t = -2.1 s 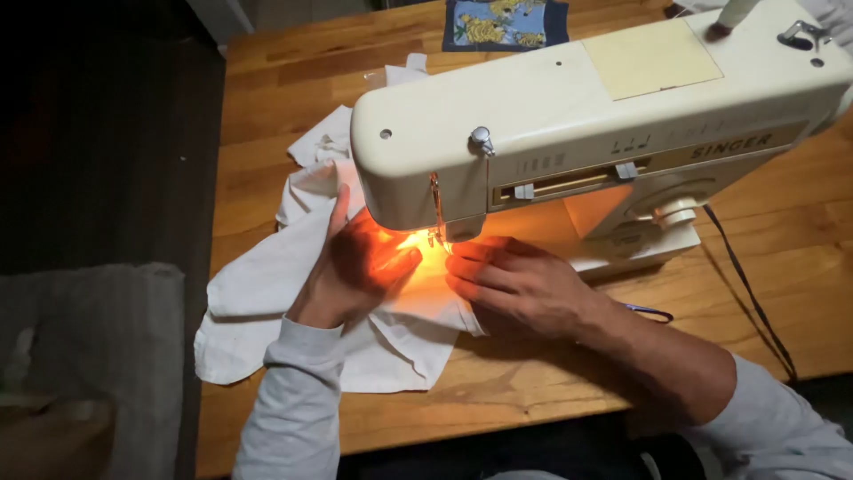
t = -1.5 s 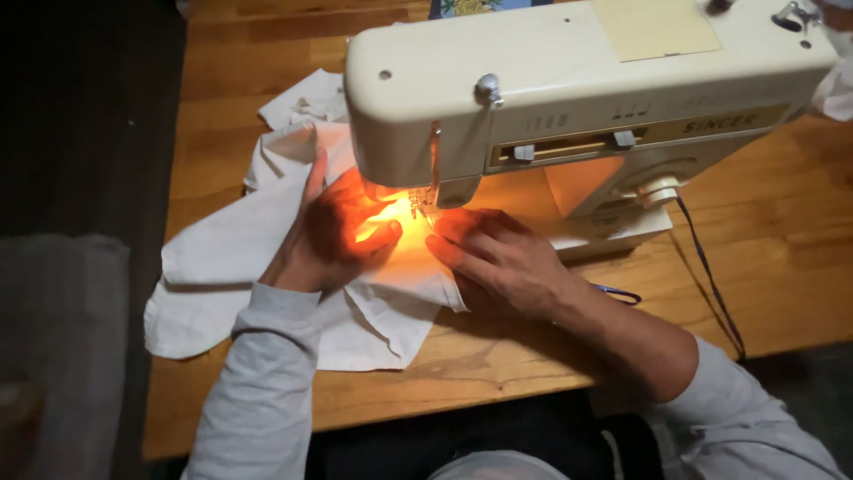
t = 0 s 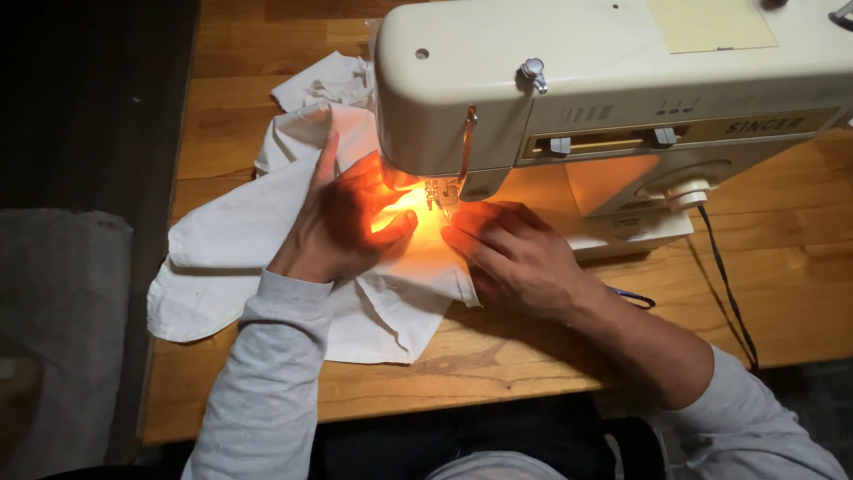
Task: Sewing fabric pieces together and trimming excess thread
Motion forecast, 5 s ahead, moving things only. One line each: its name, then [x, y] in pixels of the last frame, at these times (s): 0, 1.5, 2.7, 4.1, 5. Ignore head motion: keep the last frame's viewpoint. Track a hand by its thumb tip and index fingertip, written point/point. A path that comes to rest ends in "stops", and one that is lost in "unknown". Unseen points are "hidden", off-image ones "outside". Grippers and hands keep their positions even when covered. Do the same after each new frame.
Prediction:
white fabric garment piece: [280, 224] [280, 213] [277, 200] stops
left hand: [413, 217]/[419, 190] [409, 219]/[410, 173] [415, 218]/[423, 145] [406, 231]/[415, 163] [401, 222]/[415, 147]
right hand: [468, 265]/[452, 240] [471, 283]/[453, 239] [449, 270]/[443, 250] [433, 276]/[446, 250] [428, 279]/[435, 231]

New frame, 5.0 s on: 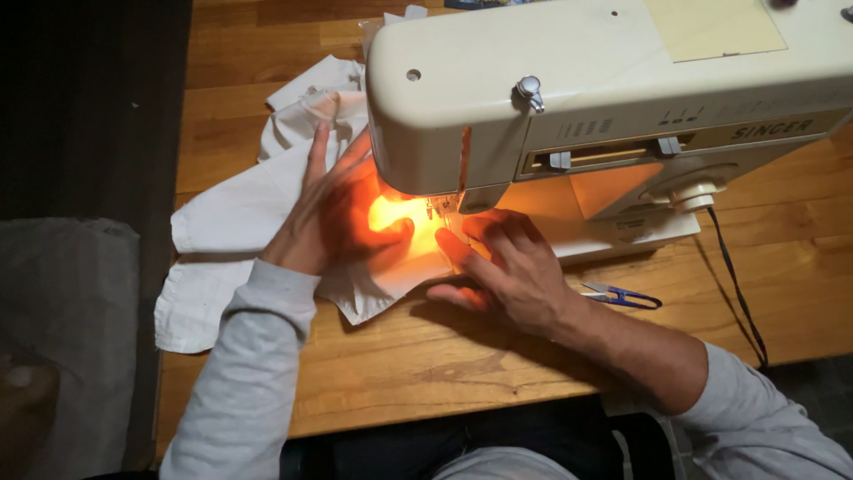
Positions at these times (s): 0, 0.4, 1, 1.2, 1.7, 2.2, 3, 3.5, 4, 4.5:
left hand: [404, 229]/[415, 153] [430, 266]/[417, 172] [423, 242]/[425, 152] [420, 236]/[424, 153] [427, 237]/[424, 153] [426, 224]/[422, 142] [418, 207]/[422, 133] [413, 204]/[419, 136] [362, 141]/[395, 101] [325, 104]/[429, 118]
right hand: [432, 287]/[438, 239] [437, 289]/[441, 252] [434, 286]/[447, 246] [434, 287]/[448, 247] [430, 291]/[441, 234] [438, 287]/[450, 244] [441, 285]/[451, 247] stops

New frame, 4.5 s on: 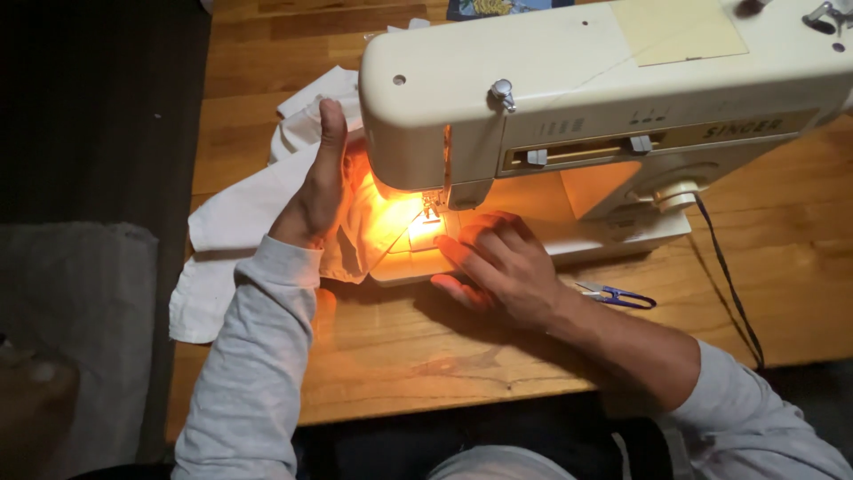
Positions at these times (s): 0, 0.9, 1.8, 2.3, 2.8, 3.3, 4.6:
blue thread snips: [617, 296] [617, 296] [617, 296] [617, 296] [617, 296] [617, 296] [415, 247]
left hand: [322, 103]/[421, 118] [410, 186]/[397, 156] [413, 206]/[387, 187] [400, 199]/[390, 211] [413, 200]/[402, 205] [382, 216]/[368, 195] [374, 214]/[373, 204]
right hand: [440, 281]/[443, 245] [478, 206]/[481, 202] [550, 224]/[551, 187] [699, 241]/[710, 227] outside/[847, 10] outside/[761, 60] [430, 262]/[425, 245]

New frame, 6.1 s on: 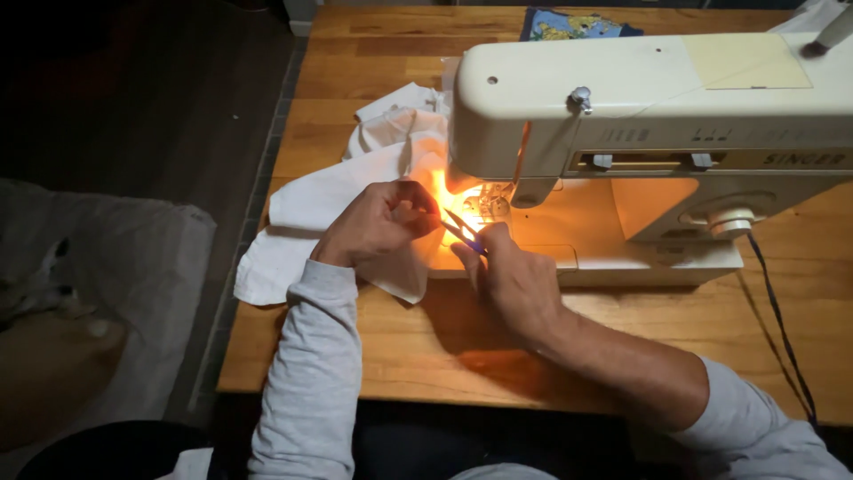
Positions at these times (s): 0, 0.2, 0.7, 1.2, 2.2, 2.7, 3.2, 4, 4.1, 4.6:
white fabric garment piece: [349, 189] [343, 208] [384, 238] [406, 260] [399, 268] [377, 250] [362, 274] [297, 366] [291, 378] [312, 401]
blue thread snips: [469, 237] [475, 290] [544, 377] [544, 440] outside outside [493, 379] [413, 357] [421, 357] [454, 358]
left hand: [432, 227]/[433, 218] [444, 259]/[442, 245] [476, 334]/[477, 301] [494, 374]/[494, 364] [452, 369]/[464, 345] [400, 325]/[405, 323] [338, 349]/[350, 343] [242, 388]/[254, 405] [214, 387]/[222, 405] outside
right hand: [459, 248]/[487, 247] [446, 299]/[476, 287] [477, 355]/[520, 371] [489, 396]/[526, 419] [493, 421]/[522, 464] [498, 422]/[530, 462] [478, 332]/[454, 311] [388, 356]/[350, 366] [396, 339]/[357, 344] [456, 407]/[439, 385]

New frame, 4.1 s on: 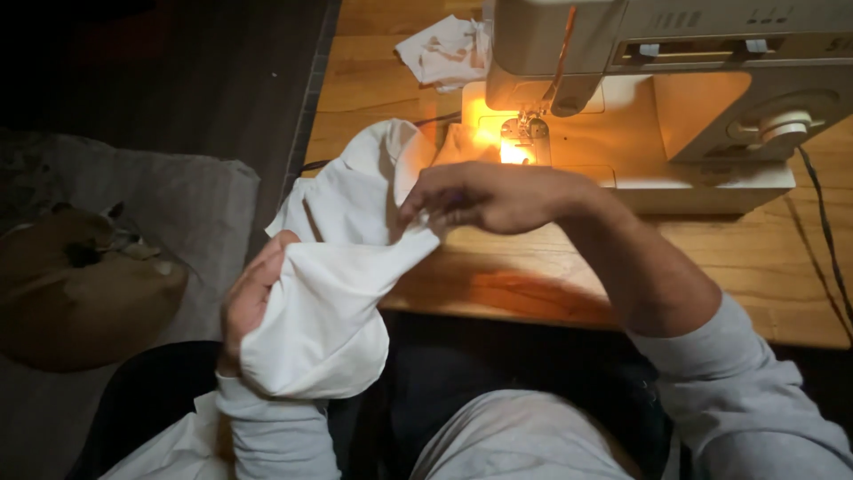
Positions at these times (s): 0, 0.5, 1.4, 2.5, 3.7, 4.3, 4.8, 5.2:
white fabric garment piece: [344, 256] [359, 291] [369, 296] [424, 250] [441, 272] [444, 268] [439, 271] [429, 269]
blue thread snips: [459, 227] [488, 245] [522, 266] [701, 239] [559, 218] [573, 211] [577, 211] [604, 202]
left hand: [279, 261]/[286, 277] [319, 359]/[317, 374] [299, 350]/[297, 355] [342, 276]/[338, 265] [480, 253]/[433, 276] [484, 246]/[453, 274] [468, 245]/[470, 267] [466, 239]/[469, 258]
right hand: [436, 226]/[401, 229] [488, 310]/[472, 288] [512, 281]/[518, 265] [655, 244]/[663, 221] [545, 237]/[577, 264] [552, 223]/[538, 253] [544, 222]/[574, 259] [569, 203]/[586, 231]

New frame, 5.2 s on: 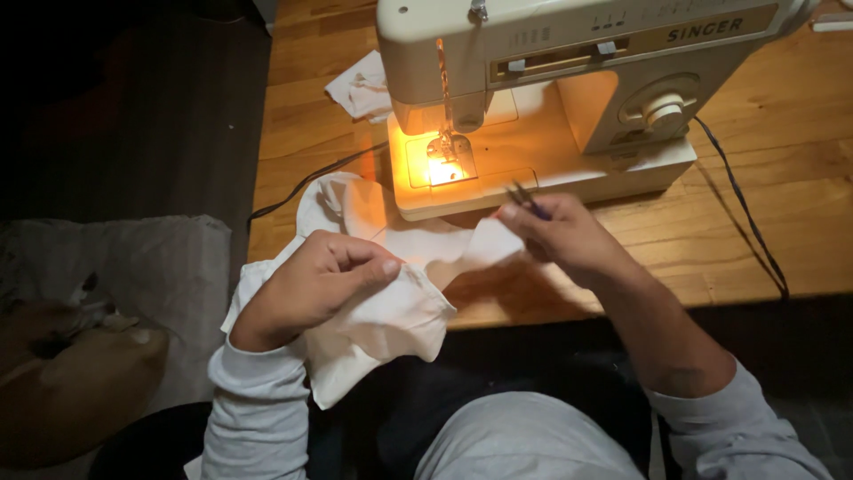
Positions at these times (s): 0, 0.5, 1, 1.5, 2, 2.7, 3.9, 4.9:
white fabric garment piece: [373, 296] [381, 266] [383, 279] [386, 277] [393, 275] stops
blue thread snips: [529, 204] [519, 310] [532, 374] [531, 370] [547, 359] [564, 347] [581, 361] [635, 268]
left hand: [399, 262]/[406, 280] [438, 322]/[448, 310] [434, 372]/[443, 367] [436, 362]/[447, 358] [466, 383]/[478, 381] [512, 402]/[508, 403] [520, 406]/[500, 421] [540, 351]/[542, 360]
right hand: [498, 210]/[519, 234] [463, 324]/[461, 306] [487, 333]/[480, 331] [492, 330]/[485, 325] [506, 329]/[501, 330] [557, 308]/[542, 300] [558, 324]/[570, 327] [604, 257]/[616, 274]

